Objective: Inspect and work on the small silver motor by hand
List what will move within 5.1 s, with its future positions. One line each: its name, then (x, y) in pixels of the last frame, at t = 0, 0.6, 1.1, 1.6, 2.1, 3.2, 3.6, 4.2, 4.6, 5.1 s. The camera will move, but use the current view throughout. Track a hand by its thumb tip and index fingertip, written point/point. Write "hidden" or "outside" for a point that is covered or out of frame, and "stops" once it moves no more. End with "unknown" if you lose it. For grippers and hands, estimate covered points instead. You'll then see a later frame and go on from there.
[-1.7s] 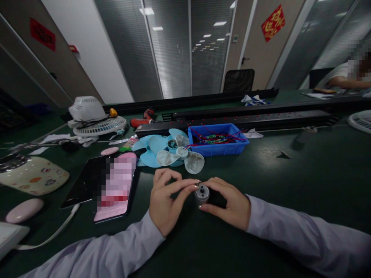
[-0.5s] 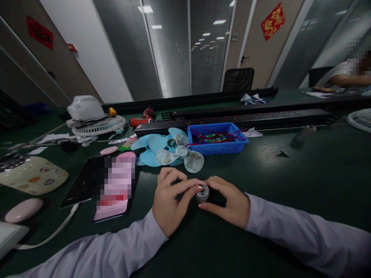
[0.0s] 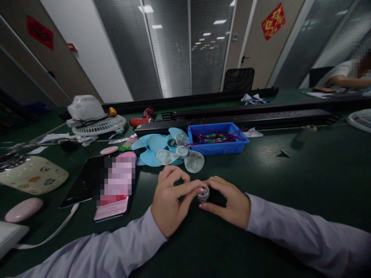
tiny dark metal ring: (203, 188) (184, 196) (202, 186) (204, 188) (202, 189) (202, 189) (206, 189) (192, 184) (183, 200) (196, 187)
left hand: (198, 185)/(205, 183) (178, 196)/(183, 191) (195, 186)/(201, 182) (197, 188)/(203, 183) (204, 198)/(204, 176) (203, 198)/(203, 180) (200, 189)/(206, 185) (185, 182)/(189, 180) (184, 206)/(185, 186) (190, 187)/(190, 181)

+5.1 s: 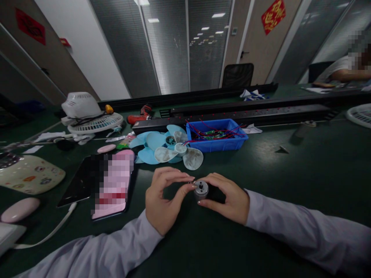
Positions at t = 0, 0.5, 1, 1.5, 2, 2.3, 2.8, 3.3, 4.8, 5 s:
tiny dark metal ring: (195, 184) (203, 185) (201, 187) (201, 187) (201, 187) (201, 187) (201, 187) (202, 186) (193, 185) (201, 182)
left hand: (189, 184)/(188, 178) (198, 185)/(201, 179) (198, 195)/(202, 182) (198, 194)/(196, 179) (198, 195)/(196, 182) (199, 194)/(198, 182) (203, 199)/(204, 181) (198, 190)/(196, 178) (185, 187)/(176, 181) (196, 184)/(187, 179)

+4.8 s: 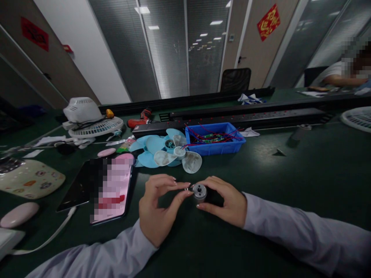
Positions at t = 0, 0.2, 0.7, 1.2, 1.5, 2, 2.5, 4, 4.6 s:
tiny dark metal ring: (191, 188) (199, 186) (200, 187) (200, 190) (200, 190) (203, 187) (185, 179) (200, 187) (199, 189)
left hand: (184, 191)/(175, 184) (194, 187)/(185, 183) (196, 188)/(189, 183) (186, 188)/(192, 177) (186, 190)/(194, 179) (196, 189)/(196, 182) (181, 179)/(168, 169) (195, 187)/(199, 184) (198, 193)/(200, 182)
right hand: (198, 207)/(194, 190) (198, 207)/(195, 191) (198, 207)/(197, 194) (198, 207)/(195, 191) (199, 206)/(198, 196) (199, 206)/(195, 191) (198, 207)/(194, 189) (198, 206)/(196, 193) (198, 205)/(196, 192)

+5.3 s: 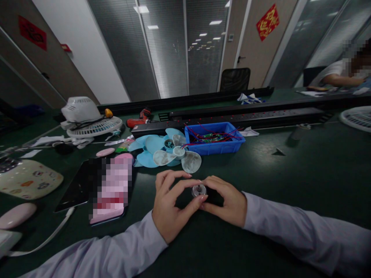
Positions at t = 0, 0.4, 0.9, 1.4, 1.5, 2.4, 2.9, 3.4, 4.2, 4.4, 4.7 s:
tiny dark metal ring: (199, 189) (203, 188) (189, 182) (182, 201) (183, 202) (202, 188) (201, 191) (201, 188) (190, 183) (182, 200) (179, 201)
left hand: (199, 194)/(199, 183) (196, 190)/(200, 187) (182, 183)/(186, 180) (180, 205)/(182, 196) (182, 203)/(184, 199) (197, 187)/(201, 184) (190, 187)/(201, 184) (194, 190)/(202, 184) (182, 181)/(187, 181) (179, 199)/(181, 197) (179, 206)/(181, 195)

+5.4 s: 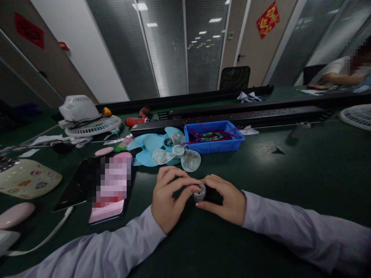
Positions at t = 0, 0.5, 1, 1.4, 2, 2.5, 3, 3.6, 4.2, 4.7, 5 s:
tiny dark metal ring: (200, 186) (200, 187) (199, 188) (199, 188) (200, 188) (181, 196) (179, 198) (200, 185) stops
left hand: (194, 184)/(199, 182) (194, 185)/(203, 179) (195, 192)/(202, 179) (199, 196)/(201, 176) (197, 186)/(203, 185) (176, 195)/(180, 193) (178, 198)/(182, 190) (194, 186)/(195, 181) (186, 190)/(196, 182) (192, 192)/(191, 173) (198, 187)/(195, 167)

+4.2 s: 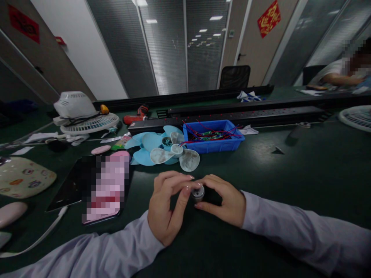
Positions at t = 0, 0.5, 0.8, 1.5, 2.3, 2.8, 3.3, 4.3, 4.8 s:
tiny dark metal ring: (198, 189) (199, 187) (200, 188) (173, 200) (197, 187) (198, 188) (199, 188) (170, 201) (180, 185)
left hand: (184, 190)/(195, 182) (190, 192)/(189, 173) (196, 188)/(193, 166) (175, 205)/(173, 185) (191, 189)/(181, 175) (190, 190)/(194, 174) (193, 192)/(194, 175) (170, 207)/(170, 188) (173, 186)/(179, 182)

